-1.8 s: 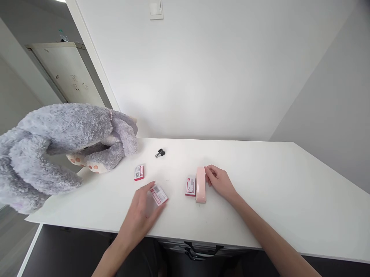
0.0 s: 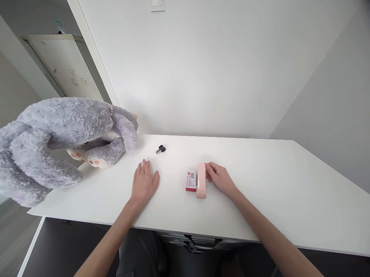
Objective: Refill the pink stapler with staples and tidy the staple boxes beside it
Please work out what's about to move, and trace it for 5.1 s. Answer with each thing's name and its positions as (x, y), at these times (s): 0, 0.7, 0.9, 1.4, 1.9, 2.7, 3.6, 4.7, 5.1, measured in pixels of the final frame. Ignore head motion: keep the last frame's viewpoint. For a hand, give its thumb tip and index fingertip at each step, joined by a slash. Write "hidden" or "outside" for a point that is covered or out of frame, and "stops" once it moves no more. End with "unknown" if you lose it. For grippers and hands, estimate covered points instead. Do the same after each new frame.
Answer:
red and white staple box: (151, 167) (164, 168) (171, 168) (191, 176) (192, 179) stops
black-headed keys: (161, 149) (161, 149) (161, 149) (161, 149) (161, 149) (161, 149) (167, 149) (190, 164) (192, 165)
left hand: (156, 173)/(150, 163) (165, 175)/(162, 164) (171, 175)/(167, 163) (187, 186)/(184, 165) (186, 181)/(185, 166) (183, 179)/(184, 168) (169, 161)/(170, 155) (178, 170)/(190, 164) (179, 170)/(193, 160)

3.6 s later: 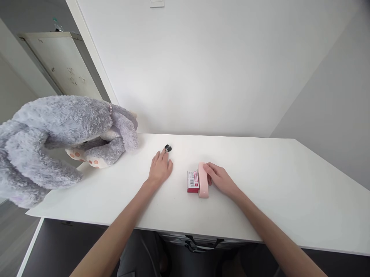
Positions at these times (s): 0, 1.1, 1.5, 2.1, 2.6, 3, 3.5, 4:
black-headed keys: (167, 148) (191, 163) (193, 165) (194, 166) (190, 168) stops
left hand: (170, 161)/(170, 154) (179, 170)/(191, 163) (180, 170)/(194, 159) (178, 173)/(194, 166) (176, 173)/(190, 170) (176, 173)/(190, 164) (175, 170)/(186, 159) (177, 175)/(188, 164)

